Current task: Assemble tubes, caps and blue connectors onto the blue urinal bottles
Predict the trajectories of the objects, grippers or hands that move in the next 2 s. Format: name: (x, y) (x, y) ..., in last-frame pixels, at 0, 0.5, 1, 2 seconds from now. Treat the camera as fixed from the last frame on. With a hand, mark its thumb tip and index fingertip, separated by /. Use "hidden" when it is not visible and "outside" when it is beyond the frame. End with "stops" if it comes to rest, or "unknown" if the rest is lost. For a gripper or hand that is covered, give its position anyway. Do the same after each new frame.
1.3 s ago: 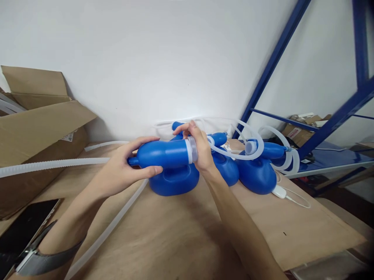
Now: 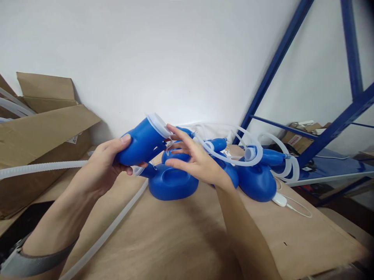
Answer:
translucent white cap with tether: (159, 125) (157, 122) (149, 118) (149, 119)
left hand: (138, 135)/(143, 142) (144, 139)/(142, 156) (142, 142)/(138, 152) (147, 143)/(137, 146)
right hand: (166, 161)/(164, 124) (172, 139)/(177, 139) (168, 147)/(165, 141) (160, 151)/(154, 140)

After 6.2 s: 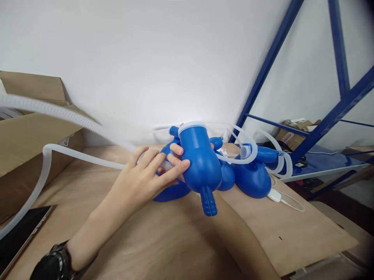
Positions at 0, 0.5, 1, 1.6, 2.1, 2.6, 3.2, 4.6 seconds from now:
blue funnel connector with handle: hidden (217, 134) (169, 146) (186, 131) (185, 134) (180, 151) (183, 160) (183, 160)
white corrugated tube: (64, 114) (62, 153) (58, 99) (69, 108) (80, 120) (74, 101) (91, 151) hidden
translucent white cap with tether: hidden hidden (185, 123) (209, 118) (210, 123) (208, 147) (217, 158) (213, 156)
left hand: (171, 172)/(187, 161) (144, 152)/(141, 153) (166, 170)/(168, 167) (145, 150)/(141, 156) (143, 151)/(143, 154) (139, 155)/(138, 161) (144, 166)/(138, 182) unknown

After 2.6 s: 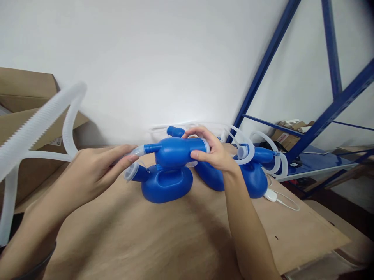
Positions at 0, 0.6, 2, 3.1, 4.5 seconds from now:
blue funnel connector with handle: (178, 152) (181, 161) (180, 160) (186, 160) (199, 147)
white corrugated tube: (64, 99) (82, 151) hidden (116, 154) (111, 142)
translucent white cap with tether: (206, 147) (215, 159) (211, 156) (216, 155) (231, 146)
left hand: (134, 155)/(134, 162) (140, 167)/(133, 184) unknown
right hand: (189, 155)/(186, 135) (187, 180)/(178, 153) (184, 178)/(177, 152) (191, 173)/(185, 150) (201, 158)/(200, 135)

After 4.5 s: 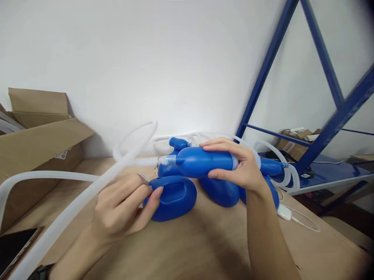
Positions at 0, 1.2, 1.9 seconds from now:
blue funnel connector with handle: (202, 162) (185, 167) (182, 167)
translucent white cap with tether: (234, 161) (219, 170) (215, 170)
left hand: (156, 182)/(155, 193) (163, 175)/(144, 194) (157, 173)/(148, 191)
right hand: (204, 173)/(202, 150) (191, 185)/(184, 164) (188, 183)/(182, 166)

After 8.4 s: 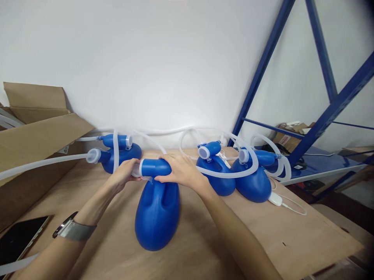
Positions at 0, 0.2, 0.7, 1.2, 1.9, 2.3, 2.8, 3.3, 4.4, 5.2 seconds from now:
blue urinal bottle: (157, 215) (158, 213) (169, 211) (176, 213) (176, 211) (175, 211) (175, 212) (178, 212) (186, 198) (186, 198)
blue funnel connector with handle: (155, 167) (158, 165) (167, 165) (169, 168) (172, 166) (171, 167) (171, 166) (159, 170) (150, 147) (144, 141)
translucent white cap with tether: (145, 164) (143, 165) (152, 167) (159, 170) (133, 188) stops
white corrugated tube: (151, 138) (151, 138) (151, 138) (151, 138) (151, 138) (151, 138) (151, 138) (151, 138) (187, 152) (178, 145)
right hand: (155, 177)/(158, 159) (158, 177)/(160, 159) (168, 175)/(166, 158) (170, 178)/(165, 160) (174, 175)/(168, 158) (180, 164)/(177, 158) (169, 173)/(169, 149) (171, 185)/(159, 150) (179, 142)/(177, 143) (171, 151)/(168, 137)

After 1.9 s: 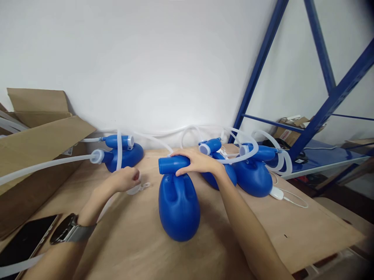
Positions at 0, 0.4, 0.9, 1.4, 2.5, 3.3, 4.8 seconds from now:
blue urinal bottle: (179, 207) (178, 207) (178, 207) (180, 208) (187, 194) stops
blue funnel connector with handle: (174, 164) (172, 165) (172, 164) (161, 168) (151, 146) (146, 140) (125, 143)
white corrugated tube: (157, 140) (157, 140) (157, 140) (157, 140) (187, 149) (179, 144) (161, 140)
left hand: (142, 182)/(135, 183) (149, 178)/(148, 171) (168, 177)/(167, 165) (156, 177)/(161, 163) (152, 135)/(142, 133) (146, 127)/(137, 124) (134, 135)/(126, 134)
right hand: (175, 173)/(169, 157) (181, 162)/(178, 157) (171, 171)/(170, 148) (173, 182)/(160, 149) (179, 141)/(177, 141) (172, 149)/(169, 136) (184, 164)/(190, 164)

